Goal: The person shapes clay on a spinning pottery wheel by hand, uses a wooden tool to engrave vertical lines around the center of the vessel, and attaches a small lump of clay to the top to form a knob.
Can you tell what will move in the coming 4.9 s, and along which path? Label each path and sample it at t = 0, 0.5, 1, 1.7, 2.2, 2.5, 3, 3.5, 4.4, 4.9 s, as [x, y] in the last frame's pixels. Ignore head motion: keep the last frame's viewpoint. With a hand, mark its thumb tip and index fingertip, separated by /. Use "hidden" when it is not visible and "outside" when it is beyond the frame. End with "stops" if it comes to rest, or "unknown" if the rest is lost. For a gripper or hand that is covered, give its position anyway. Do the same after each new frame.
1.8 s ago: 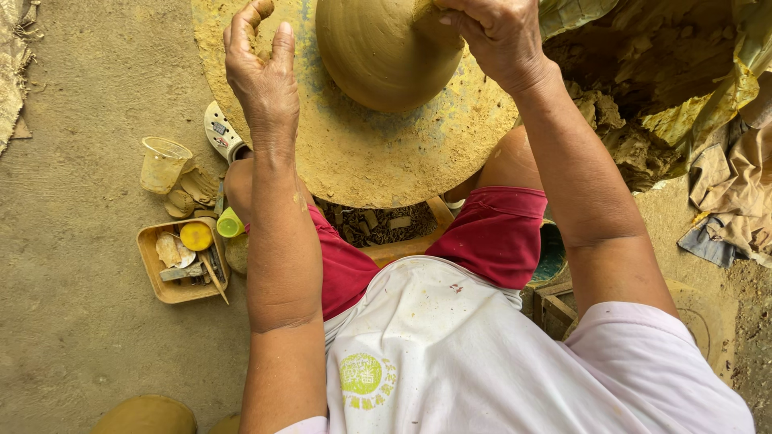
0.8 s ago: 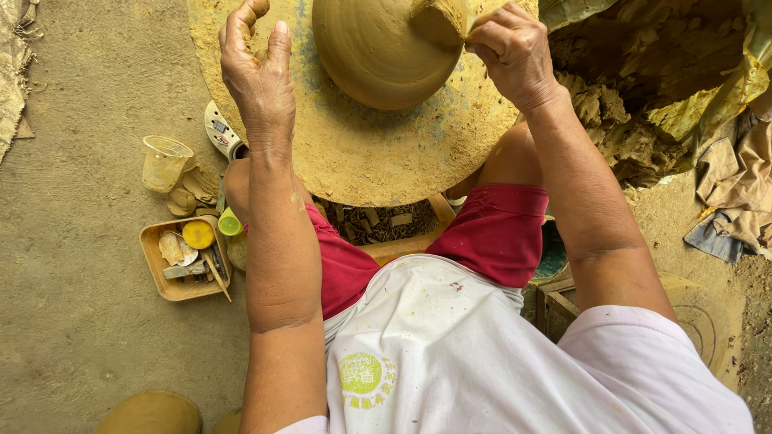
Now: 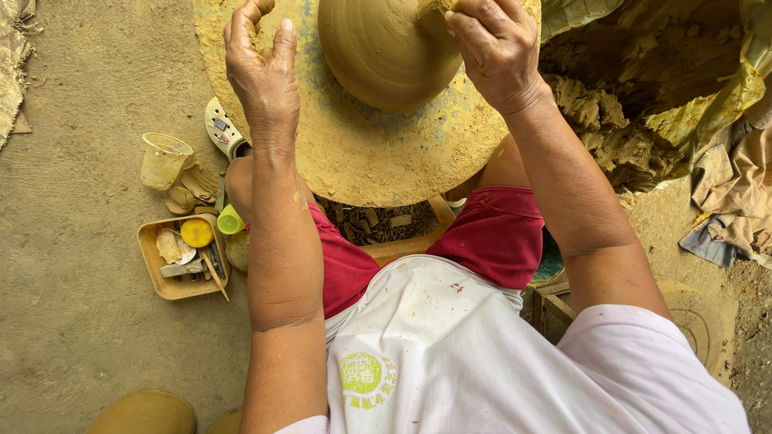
left hand: [290, 24]/[272, 5] [291, 24]/[274, 2] [286, 22]/outside [295, 34]/[286, 14] [298, 34]/[283, 13] [299, 32]/[283, 9] [300, 32]/[283, 9] [300, 33]/[284, 10] [298, 33]/[281, 9] [314, 49]/[254, 15]
right hand: [456, 17]/[451, 15] [476, 49]/[476, 51] [619, 72]/[614, 80] [597, 71]/[597, 79] [466, 79]/[454, 21] [465, 75]/[458, 14] [466, 88]/[477, 33] [500, 84]/[499, 76] [491, 87]/[477, 40] [489, 60]/[480, 59]

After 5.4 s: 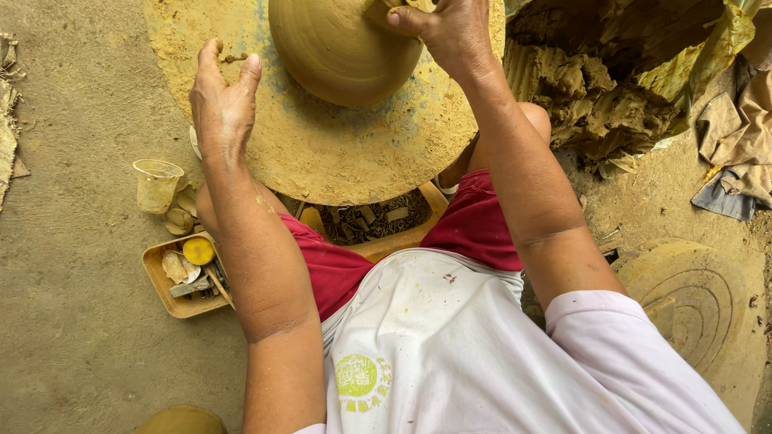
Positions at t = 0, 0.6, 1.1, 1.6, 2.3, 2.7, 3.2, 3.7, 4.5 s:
left hand: [262, 59]/[213, 39] [267, 72]/[221, 51] [253, 79]/[214, 63] [256, 84]/[205, 60] [245, 69]/[200, 48] [245, 66]/[202, 42] [323, 94]/[317, 78] [138, 67]/[102, 53] [186, 54]/[157, 36]
right hand: [392, 17]/outside [418, 45]/[428, 17] [438, 45]/[433, 6] [430, 51]/[434, 5] [400, 9]/outside [399, 13]/[411, 4] [338, 143]/[321, 90] [388, 54]/outside [387, 58]/outside

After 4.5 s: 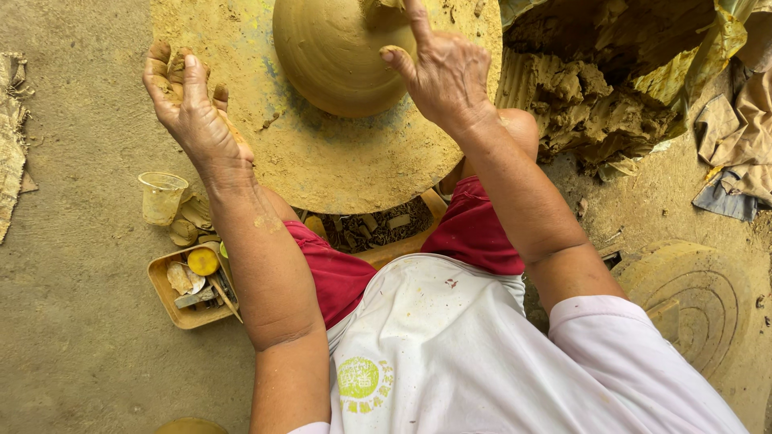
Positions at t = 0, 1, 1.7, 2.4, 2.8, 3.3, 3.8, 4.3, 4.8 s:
left hand: [192, 66]/[165, 49] [194, 62]/[169, 45] [194, 62]/[166, 45] [193, 61]/[169, 44] [191, 59]/[169, 43] [188, 60]/[164, 44] [173, 70]/[113, 74] [187, 74]/[126, 55] [347, 186]/[354, 191]
right hand: [386, 67]/outside [387, 91]/[432, 19] [442, 41]/outside [451, 30]/[447, 29] [444, 10]/outside [462, 41]/[433, 23] [456, 34]/[458, 15] [529, 95]/[540, 70] [692, 88]/[691, 87]

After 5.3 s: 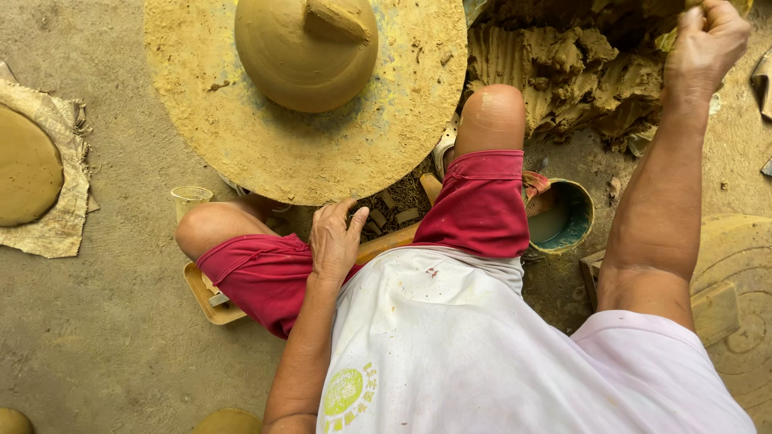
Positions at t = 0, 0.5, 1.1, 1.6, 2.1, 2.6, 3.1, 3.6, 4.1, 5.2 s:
small lump of clay: hidden hidden [709, 35] [695, 39] outside [320, 13] [303, 15] [312, 24] [312, 15] [305, 19]
left hand: [368, 211]/[351, 199] [320, 208]/[298, 184] [340, 219]/[330, 206] [335, 209]/[308, 182] [284, 117]/[212, 73] [309, 115]/[240, 65] [311, 111]/[248, 71] [304, 107]/[228, 67] [294, 113]/[218, 65] [290, 114]/[215, 68]
right hand: [692, 12]/[682, 11] [701, 27]/[709, 1] [705, 47]/[710, 32] [699, 48]/[685, 36] outside [330, 46]/[305, 12] [312, 48]/[289, 14] [318, 34]/outside [294, 70]/[303, 14] [311, 50]/outside

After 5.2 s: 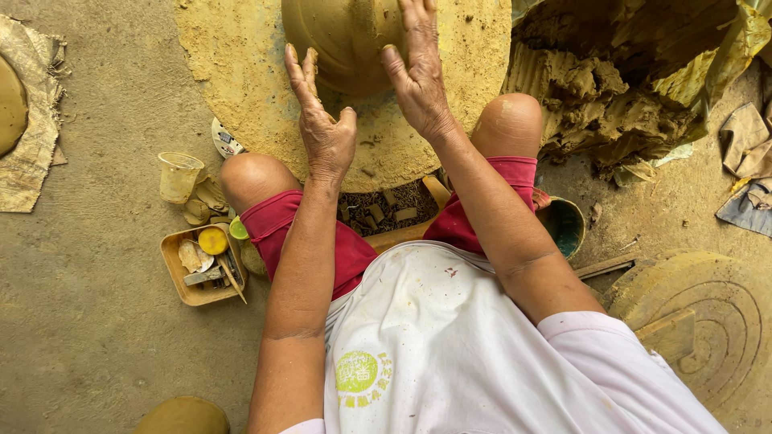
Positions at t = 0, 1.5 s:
right hand: [385, 50]/[401, 0] [389, 51]/outside

